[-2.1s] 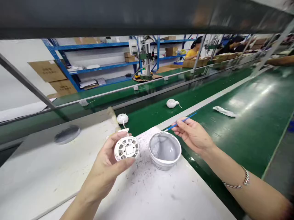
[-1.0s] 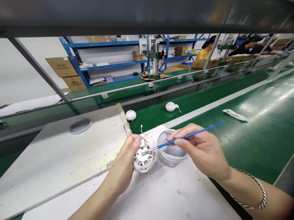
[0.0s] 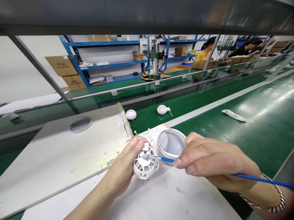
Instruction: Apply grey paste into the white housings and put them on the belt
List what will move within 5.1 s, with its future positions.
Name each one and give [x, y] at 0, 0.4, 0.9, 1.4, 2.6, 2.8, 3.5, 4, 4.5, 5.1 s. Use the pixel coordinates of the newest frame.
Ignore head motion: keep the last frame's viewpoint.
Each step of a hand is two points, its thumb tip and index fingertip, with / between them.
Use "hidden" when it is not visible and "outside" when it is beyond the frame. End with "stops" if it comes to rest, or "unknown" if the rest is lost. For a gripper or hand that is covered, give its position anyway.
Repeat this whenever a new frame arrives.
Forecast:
blue-handled brush: [211, 171] [213, 167] [179, 170] [176, 171] [205, 123] [203, 121] [195, 127] [189, 121] [185, 122] [187, 122]
round white housing with wire: [146, 163] [147, 166] [153, 191] [148, 161] hidden hidden hidden hidden hidden hidden
round white housing with wire: [162, 109] [162, 109] [162, 109] [162, 109] [162, 109] [162, 109] [146, 105] [156, 112] [158, 121] [156, 139]
left hand: [144, 138]/[149, 148] [146, 140]/[152, 150] [154, 153]/[167, 168] [157, 161]/[149, 143] unknown
right hand: [192, 173]/[186, 177] [211, 173]/[192, 176] [159, 171]/[156, 166] [174, 170]/[159, 166] [189, 122]/[185, 120] [189, 123]/[188, 122] [185, 129]/[181, 130] [187, 117]/[186, 120] [186, 119]/[187, 120] [188, 117]/[188, 122]

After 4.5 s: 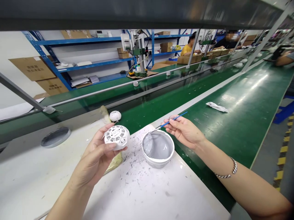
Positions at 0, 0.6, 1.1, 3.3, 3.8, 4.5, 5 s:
blue-handled brush: [169, 122] [170, 122] [160, 124] hidden hidden [174, 120] [166, 126]
round white housing with wire: [117, 137] [127, 153] [126, 164] hidden hidden hidden hidden
round white housing with wire: [115, 116] [115, 116] [115, 116] hidden hidden [98, 137] [102, 139]
left hand: [119, 141]/[115, 125] [135, 151]/[131, 140] [127, 141]/[135, 144] unknown
right hand: [169, 119]/[171, 120] [171, 117]/[172, 121] [160, 118]/[163, 121] unknown

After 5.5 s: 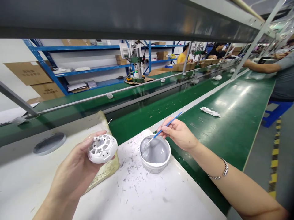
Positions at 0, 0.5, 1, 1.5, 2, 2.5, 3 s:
blue-handled brush: [163, 129] [165, 124] [167, 123] [167, 122] [161, 122] [149, 134] [157, 143]
round white housing with wire: [102, 149] [111, 155] [120, 162] [122, 165] [123, 165] [124, 169] [125, 168]
left hand: [95, 136]/[104, 132] [105, 140]/[116, 138] [117, 149]/[126, 145] [127, 153]/[127, 152] [119, 145]/[126, 151] [116, 145]/[125, 154] [125, 158]/[125, 154]
right hand: [161, 127]/[163, 128] [166, 118]/[167, 123] [168, 118]/[170, 120] [168, 117]/[170, 120] [162, 117]/[165, 120] [144, 132]/[149, 133] [148, 146]/[151, 147]

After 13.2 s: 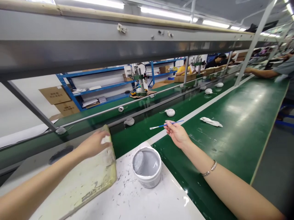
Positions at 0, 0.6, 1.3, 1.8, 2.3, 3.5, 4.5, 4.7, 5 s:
blue-handled brush: [166, 125] [167, 128] [162, 133] [159, 134] [153, 138] [153, 138] [151, 131] [148, 130] [136, 125]
round white housing with wire: [130, 121] [125, 120] [122, 120] [111, 128] [107, 143] [112, 148] [110, 158] [109, 159] [111, 162]
left hand: [111, 141]/[109, 137] [132, 125]/[129, 122] [123, 121]/[120, 118] [108, 124]/[113, 123] [105, 142]/[105, 134] [123, 158]/[112, 142] [114, 146]/[115, 151] [114, 146]/[116, 151] [116, 148]/[120, 152]
right hand: [166, 120]/[166, 122] [164, 126]/[164, 127] [160, 131]/[159, 133] [153, 136]/[152, 137] [147, 142]/[146, 143] [152, 132]/[156, 136] [151, 126]/[155, 131] [148, 123]/[153, 128] [135, 117]/[141, 122]

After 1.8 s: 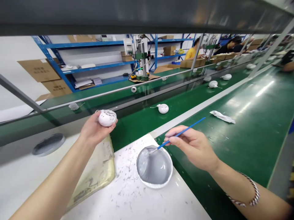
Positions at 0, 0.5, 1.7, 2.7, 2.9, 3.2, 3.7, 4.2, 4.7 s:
blue-handled brush: [177, 135] [167, 140] [164, 136] [162, 128] [160, 127] [145, 120] [143, 138] [167, 200] [150, 151]
round white housing with wire: [107, 118] [101, 143] [109, 157] [105, 172] [104, 173] [108, 177] [101, 181] [104, 179] [106, 189]
left hand: [103, 112]/[110, 111] [99, 137]/[99, 126] [124, 163]/[109, 138] [111, 145]/[113, 150] [111, 146]/[114, 150] [114, 149]/[120, 152] [108, 149]/[114, 154] [110, 149]/[116, 155] [114, 155]/[121, 162]
right hand: [169, 137]/[166, 137] [159, 143]/[157, 145] [164, 129]/[166, 133] [164, 121]/[167, 127] [162, 119]/[166, 124] [146, 108]/[153, 117] [139, 134]/[146, 135] [151, 191]/[130, 217] [148, 146]/[153, 149]

